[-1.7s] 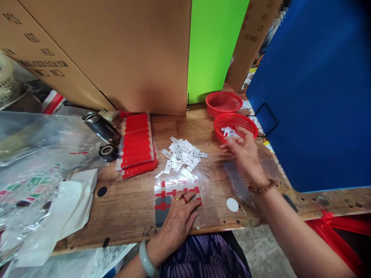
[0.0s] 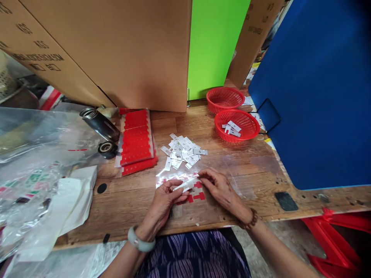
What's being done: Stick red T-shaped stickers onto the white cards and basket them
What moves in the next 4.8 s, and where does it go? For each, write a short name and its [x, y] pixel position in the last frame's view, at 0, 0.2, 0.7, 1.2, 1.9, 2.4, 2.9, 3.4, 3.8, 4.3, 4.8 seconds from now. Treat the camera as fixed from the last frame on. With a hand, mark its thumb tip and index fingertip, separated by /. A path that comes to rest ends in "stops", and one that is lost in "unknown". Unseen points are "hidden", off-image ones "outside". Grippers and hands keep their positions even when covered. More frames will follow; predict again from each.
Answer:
white card: [185, 186] [182, 181] [182, 176] [181, 176] [182, 185] [185, 190] stops
red T-shaped sticker: hidden [193, 178] [193, 177] [193, 179] [194, 188] [190, 191] stops
left hand: [186, 187]/[181, 183] [185, 181]/[179, 178] [185, 180]/[180, 174] [184, 180]/[181, 174] [186, 190]/[183, 181] [192, 194]/[187, 186] [193, 194]/[187, 185] [193, 192]/[186, 187] stops
right hand: [203, 180]/[196, 179] [200, 174]/[195, 174] [199, 175]/[195, 177] [200, 179]/[201, 184] [200, 186]/[202, 187] [195, 188]/[197, 191] [196, 188]/[198, 190] stops

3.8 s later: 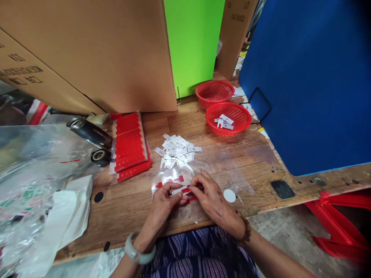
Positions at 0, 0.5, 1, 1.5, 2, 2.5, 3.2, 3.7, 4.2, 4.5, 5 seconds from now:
white card: [180, 190] [181, 190] [181, 191] [180, 191] [224, 126] [226, 120] stops
white card: [197, 149] [197, 149] [197, 149] [197, 149] [197, 149] [194, 151] [179, 186] [181, 184] [180, 183] [180, 184] [182, 192]
left hand: [188, 191]/[181, 186] [188, 192]/[182, 187] [190, 193]/[183, 188] [190, 193]/[183, 188] [188, 189]/[184, 185] [188, 189]/[185, 188] [183, 185]/[178, 184] [184, 183]/[180, 181] [185, 185]/[181, 181] [183, 186]/[180, 181] [189, 195]/[184, 187]
right hand: [192, 187]/[193, 192] [193, 186]/[193, 189] [193, 186]/[193, 189] [191, 183]/[192, 189] [225, 135]/[222, 135] [201, 152]/[200, 153] [201, 184]/[196, 183] [201, 185]/[194, 184] [199, 189]/[199, 195] [202, 189]/[204, 193] [195, 187]/[196, 189]

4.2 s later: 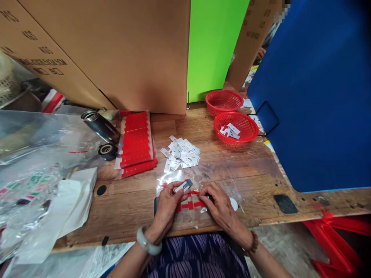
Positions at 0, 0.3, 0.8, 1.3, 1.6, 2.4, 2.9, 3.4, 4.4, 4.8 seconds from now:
white card: [184, 186] [183, 186] [185, 195] stops
left hand: [189, 188]/[184, 184] [187, 189]/[183, 184] [193, 198]/[188, 190] [193, 199]/[187, 190] [193, 198]/[188, 190] [194, 197]/[187, 190] [193, 191]/[186, 189] [193, 193]/[187, 190] stops
right hand: [202, 194]/[202, 200] [206, 194]/[208, 198] [198, 192]/[200, 193] [198, 194]/[198, 195] [198, 194]/[198, 194] [198, 194]/[198, 194] stops

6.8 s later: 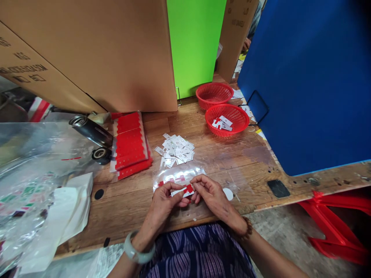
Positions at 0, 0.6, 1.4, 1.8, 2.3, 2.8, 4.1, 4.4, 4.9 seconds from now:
white card: [181, 192] [181, 192] [180, 195] [182, 203] [218, 131] [218, 124] hidden hidden hidden
white card: hidden hidden hidden hidden hidden [185, 151] [185, 186] stops
red T-shaped sticker: [187, 190] [188, 191] [188, 194] [188, 205] [219, 138] hidden hidden hidden hidden
left hand: [188, 191]/[182, 189] [188, 192]/[184, 188] [188, 194]/[182, 191] [188, 203]/[184, 199] [179, 192]/[180, 187] [185, 193]/[185, 187] [190, 185]/[186, 183] stops
right hand: [192, 183]/[190, 184] [190, 193]/[188, 190] [190, 196]/[192, 194] [188, 194]/[192, 204] [215, 148]/[214, 151] [185, 154]/[183, 155] [207, 194]/[205, 199] [207, 194]/[201, 193] [208, 200]/[208, 208]

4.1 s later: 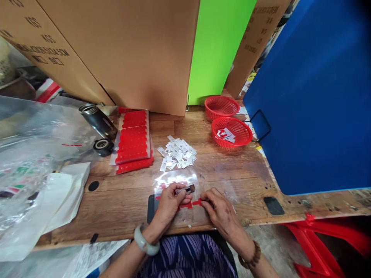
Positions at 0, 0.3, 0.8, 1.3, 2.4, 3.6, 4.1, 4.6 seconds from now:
white card: [185, 190] [185, 189] [184, 189] [182, 194] [180, 196] [178, 197] stops
red T-shaped sticker: [197, 202] [197, 202] [197, 206] [197, 198] [187, 196] stops
left hand: [191, 189]/[185, 187] [190, 189]/[185, 187] [189, 188]/[186, 184] [186, 196]/[183, 189] [187, 201]/[186, 192] [190, 199]/[183, 194] stops
right hand: [204, 201]/[202, 206] [205, 201]/[199, 199] [206, 208]/[205, 215] [202, 199]/[205, 201] [192, 195]/[193, 198] [193, 198]/[192, 202] [193, 195]/[191, 199] [192, 196]/[190, 199]

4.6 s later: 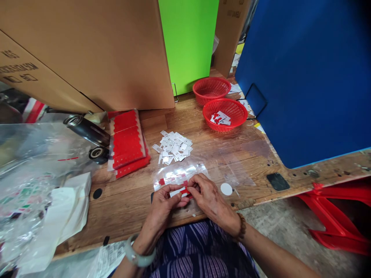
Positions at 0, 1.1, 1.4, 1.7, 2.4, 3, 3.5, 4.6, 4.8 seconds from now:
white card: [178, 192] [221, 117] stops
white card: hidden hidden [186, 151] [190, 156] [173, 174] [170, 179] [169, 179] [175, 189] [176, 189]
red T-shaped sticker: hidden hidden hidden hidden hidden hidden [180, 176] [180, 188] [180, 189]
left hand: [187, 192]/[183, 187] [185, 186]/[181, 183] [184, 187]/[181, 183] [184, 186]/[181, 183] [176, 176]/[175, 177] [175, 178]/[171, 177] [173, 179]/[169, 176] [182, 194]/[178, 184] [182, 194]/[180, 184]
right hand: [191, 187]/[189, 190] [195, 137]/[196, 135] [189, 156]/[187, 154] [195, 159]/[194, 158] [183, 183]/[185, 185] [187, 172]/[184, 175] [187, 173]/[186, 177] [186, 186]/[187, 189] [186, 186]/[187, 189]

